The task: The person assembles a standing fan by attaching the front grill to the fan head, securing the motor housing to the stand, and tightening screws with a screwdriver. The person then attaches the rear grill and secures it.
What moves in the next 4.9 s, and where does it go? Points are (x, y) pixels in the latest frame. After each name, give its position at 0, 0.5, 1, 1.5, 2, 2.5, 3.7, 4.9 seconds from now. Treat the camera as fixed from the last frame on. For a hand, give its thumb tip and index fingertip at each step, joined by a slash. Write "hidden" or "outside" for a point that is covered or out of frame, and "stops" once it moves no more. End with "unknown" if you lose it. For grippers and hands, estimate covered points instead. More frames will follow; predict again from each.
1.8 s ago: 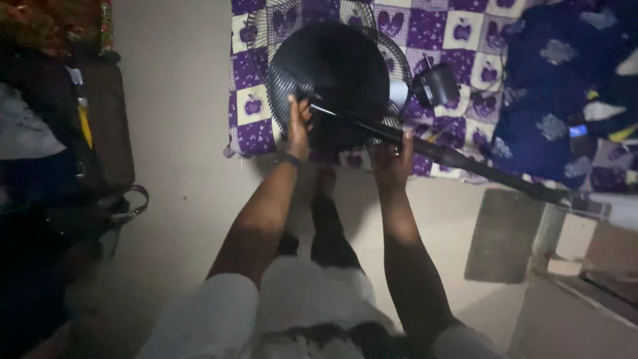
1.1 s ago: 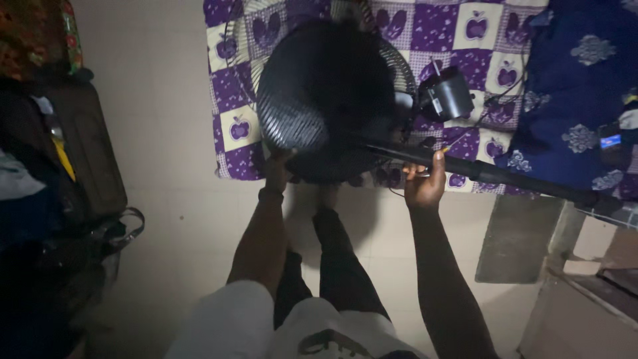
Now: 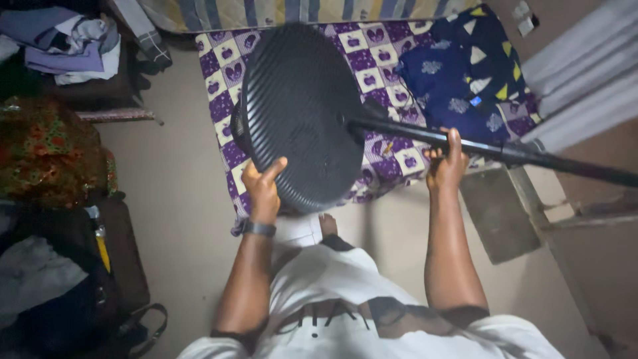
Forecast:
round black fan base: (302, 118) (327, 137) (403, 125) (491, 117) (476, 117) (439, 85) (412, 138) (436, 170)
black telescopic fan pole: (503, 153) (547, 177) (611, 154) (528, 179) (490, 197) hidden (331, 209) (343, 249)
metal locking bolt with washer: hidden hidden hidden hidden hidden hidden (561, 125) (443, 178)
left hand: (284, 159)/(274, 153) (304, 191)/(291, 175) (392, 182)/(389, 173) (526, 213)/(533, 201) (538, 214)/(544, 188) (438, 200)/(427, 198) (390, 154)/(391, 149) (418, 200)/(415, 181)
right hand: (455, 132)/(443, 131) (485, 154)/(471, 151) (535, 132)/(520, 135) (511, 134)/(486, 135) (461, 135)/(442, 140) (439, 124)/(426, 129) (566, 112)/(561, 109) (445, 184)/(440, 170)

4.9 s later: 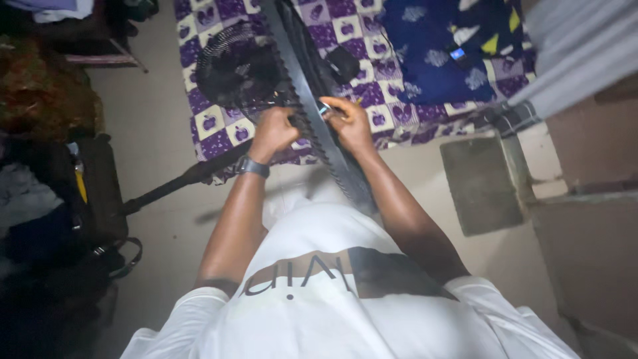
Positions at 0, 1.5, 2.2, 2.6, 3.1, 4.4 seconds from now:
round black fan base: (317, 100) (288, 84) (294, 162) (350, 136) (359, 104) (360, 121)
black telescopic fan pole: (204, 171) (179, 176) (192, 259) (186, 275) (250, 224) (249, 220)
metal locking bolt with washer: (325, 110) (304, 90) (314, 166) hidden hidden (366, 117)
left hand: (294, 131)/(298, 112) (265, 104)/(270, 95) (273, 169)/(278, 150) (317, 187)/(302, 163) (345, 144)/(324, 120) (339, 156)/(338, 136)
right hand: (327, 116)/(323, 101) (309, 84)/(303, 88) (322, 174)/(309, 149) (344, 144)/(336, 138) (375, 119)/(362, 107) (368, 108)/(361, 100)

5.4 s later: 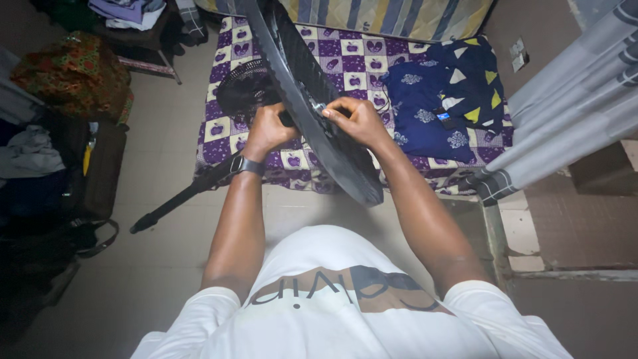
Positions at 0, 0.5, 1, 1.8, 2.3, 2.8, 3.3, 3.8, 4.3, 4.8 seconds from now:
black telescopic fan pole: (207, 181) (212, 169) (222, 189) (199, 186) (209, 188) (208, 189) (207, 182) (211, 181) (217, 188) (219, 183)
metal locking bolt with washer: (321, 108) (325, 113) (315, 104) hidden hidden (319, 118) (320, 120) (318, 119) (314, 111) (317, 116)
left hand: (301, 127)/(298, 111) (301, 139)/(296, 130) (304, 130)/(296, 121) (306, 133)/(299, 124) (304, 127)/(296, 121) (306, 130)/(294, 120) (307, 132)/(297, 126) stops
right hand: (327, 115)/(330, 113) (325, 102)/(322, 98) (323, 108)/(319, 99) (329, 110)/(324, 104) (329, 120)/(320, 115) (334, 124)/(323, 122) (333, 122)/(325, 122) (329, 120)/(322, 117) (322, 114)/(316, 111) (324, 119)/(325, 116)

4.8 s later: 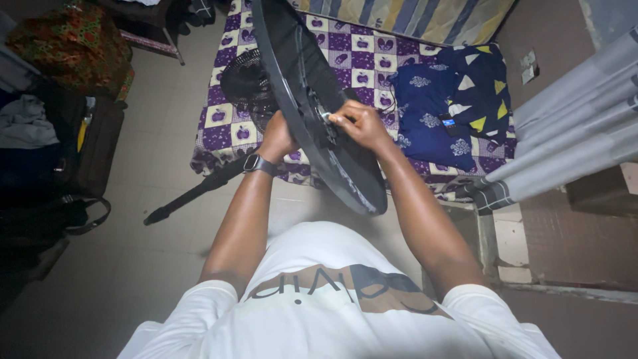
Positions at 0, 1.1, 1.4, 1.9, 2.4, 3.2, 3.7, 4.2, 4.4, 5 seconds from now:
round black fan base: (317, 108) (326, 111) (325, 113) (356, 98) (348, 73) (321, 92) (306, 91) (325, 95) (326, 97) (300, 91)
black telescopic fan pole: (219, 177) (208, 177) (201, 177) (172, 140) (186, 49) (174, 101) (214, 129) (198, 114) (183, 108) (202, 129)
metal locking bolt with washer: (326, 117) (329, 117) (331, 129) hidden hidden hidden (322, 95) (330, 97) (328, 95) (322, 90)
left hand: (310, 129)/(306, 121) (318, 135)/(307, 130) (314, 140)/(310, 131) (313, 125)/(306, 114) (311, 59)/(321, 65) (288, 89)/(299, 88) (289, 93)/(301, 97) (297, 89)/(309, 94) (297, 85)/(305, 90) (288, 96)/(301, 103)
right hand: (332, 120)/(334, 118) (334, 117)/(333, 110) (330, 127)/(330, 117) (336, 124)/(334, 129) (368, 57)/(363, 75) (337, 108)/(335, 104) (318, 111)/(323, 93) (330, 90)/(340, 101) (332, 87)/(337, 101) (326, 99)/(338, 98)

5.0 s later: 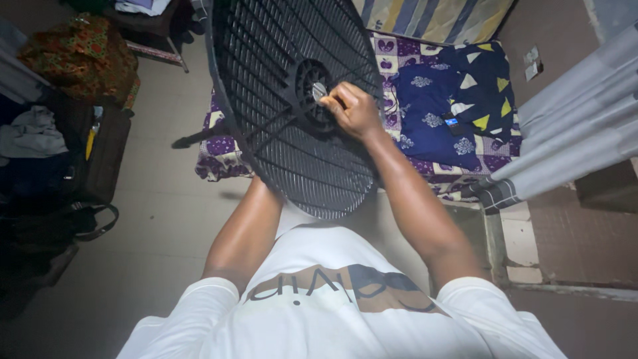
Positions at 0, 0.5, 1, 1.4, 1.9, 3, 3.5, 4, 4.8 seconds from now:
round black fan base: (299, 95) (314, 100) (322, 111) (319, 111) (300, 107) (251, 115) (223, 86) (230, 66) (186, 93)
black telescopic fan pole: (204, 135) (223, 133) (229, 135) (202, 136) (161, 153) (38, 110) (66, 82) (73, 53) outside
metal locking bolt with washer: (320, 93) (331, 98) (338, 104) hidden hidden hidden hidden hidden hidden
left hand: (288, 100)/(301, 106) (302, 99)/(316, 108) (310, 106)/(323, 115) (292, 105)/(304, 114) (272, 109)/(281, 117) (187, 103)/(201, 117) (186, 78)/(194, 93) (181, 46)/(184, 69) (175, 59)/(166, 62)
right hand: (325, 102)/(336, 101) (329, 98)/(338, 106) (338, 94)/(348, 109) (329, 90)/(331, 112) (314, 97)/(312, 106) (228, 113)/(226, 121) (216, 67)/(218, 74) (231, 64)/(233, 71) (171, 50)/(191, 51)

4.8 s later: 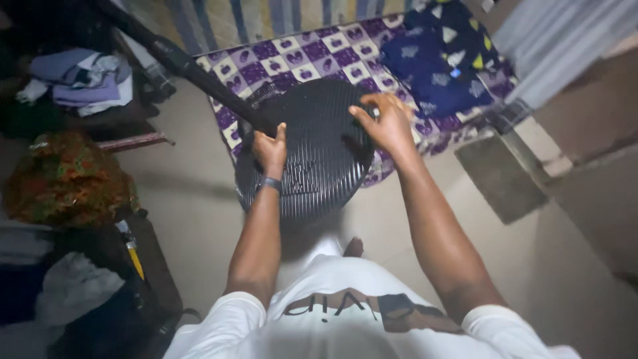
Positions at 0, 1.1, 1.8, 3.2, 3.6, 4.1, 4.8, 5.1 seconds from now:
round black fan base: (305, 152) (386, 179) (481, 197) stops
black telescopic fan pole: (179, 62) (446, 98) (512, 93) (525, 120) (515, 128) (491, 120) (471, 109) (492, 102)
left hand: (284, 125)/(268, 133) (397, 164)/(386, 147) (504, 111)/(497, 114) (496, 140)/(486, 145) (494, 145)/(487, 145) (488, 131)/(481, 135) (484, 122)/(475, 125) (477, 120)/(472, 128)
right hand: (349, 111)/(360, 104) outside/(526, 5) (538, 75)/(557, 50) outside (589, 71)/(583, 55) (510, 121)/(519, 97) (514, 111)/(515, 85) (492, 107)/(495, 91)

